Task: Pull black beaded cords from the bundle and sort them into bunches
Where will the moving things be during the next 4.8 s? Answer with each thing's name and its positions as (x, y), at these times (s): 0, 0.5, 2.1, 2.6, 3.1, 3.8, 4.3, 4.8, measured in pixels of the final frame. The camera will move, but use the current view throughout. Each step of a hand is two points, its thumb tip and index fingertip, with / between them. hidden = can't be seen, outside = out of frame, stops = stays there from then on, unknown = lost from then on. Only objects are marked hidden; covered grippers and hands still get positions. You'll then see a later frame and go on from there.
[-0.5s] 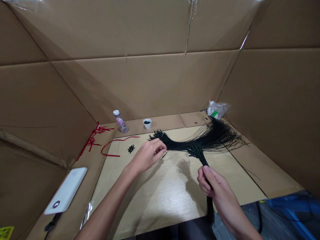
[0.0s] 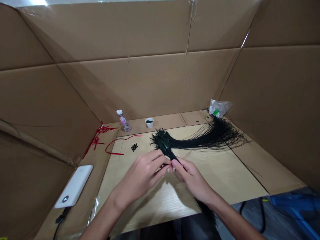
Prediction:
small bunch of black beaded cords: (169, 152) (167, 167) hidden hidden hidden (192, 185) (195, 157) (172, 167)
single black beaded cord: (189, 157) (189, 163) hidden hidden hidden hidden hidden hidden
single black beaded cord: hidden hidden (170, 150) (170, 150) (170, 150) (173, 151) (176, 154) (191, 160)
left hand: (169, 166)/(170, 169) (156, 169)/(158, 171) unknown
right hand: (172, 159)/(171, 172) (170, 173)/(172, 189) unknown

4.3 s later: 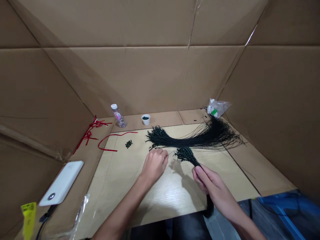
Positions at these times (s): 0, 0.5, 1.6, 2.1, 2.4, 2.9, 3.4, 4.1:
small bunch of black beaded cords: (191, 159) (166, 168) hidden hidden hidden (170, 228) (180, 185) (182, 161)
single black beaded cord: (171, 153) (187, 160) (200, 183) hidden hidden hidden hidden hidden
left hand: (166, 156)/(167, 159) (165, 180)/(166, 183) outside unknown
right hand: (195, 166)/(197, 183) (169, 172)/(172, 188) outside unknown

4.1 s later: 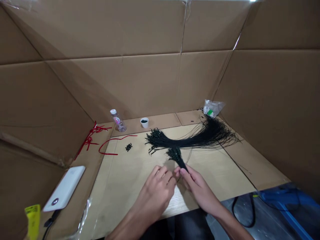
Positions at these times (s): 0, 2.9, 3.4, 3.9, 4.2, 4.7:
small bunch of black beaded cords: (179, 160) hidden hidden (195, 171) (190, 150) (161, 181)
single black beaded cord: hidden hidden hidden hidden (177, 160) (187, 169)
left hand: (174, 182)/(175, 185) (167, 166)/(171, 160) (166, 135)/(164, 133) (167, 138)/(167, 141) (170, 166)/(170, 170) (150, 186)/(154, 188)

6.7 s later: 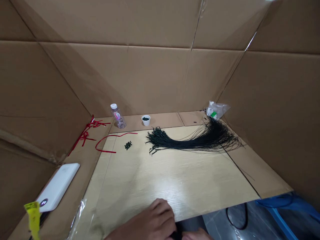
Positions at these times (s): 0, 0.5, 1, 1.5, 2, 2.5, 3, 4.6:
small bunch of black beaded cords: (177, 234) (185, 208) (192, 185) (174, 158) (153, 188) (168, 215) (170, 213) (177, 239)
single black beaded cord: hidden hidden hidden (166, 177) (183, 173) (192, 181) (195, 180) hidden
left hand: outside/(172, 237) (154, 141)/(158, 137) (155, 140)/(156, 143) (162, 178)/(163, 181) (146, 197)/(150, 199) (168, 222)/(174, 225) (168, 220)/(172, 228) outside

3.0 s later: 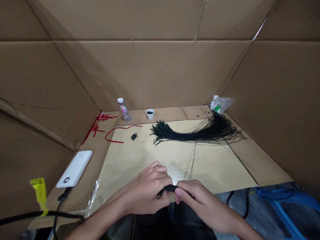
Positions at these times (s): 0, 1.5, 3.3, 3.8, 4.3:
small bunch of black beaded cords: (170, 189) (176, 211) (179, 224) (183, 179) (191, 157)
left hand: (168, 194)/(171, 199) (169, 229)/(164, 226) outside/(171, 233) (160, 142)/(161, 143) (157, 145)/(159, 149)

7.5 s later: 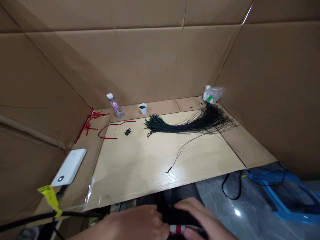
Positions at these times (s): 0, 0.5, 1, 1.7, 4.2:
small bunch of black beaded cords: hidden (176, 187) (185, 150) (168, 160) hidden
single black beaded cord: (186, 144) (186, 144) (197, 143) (207, 150) hidden

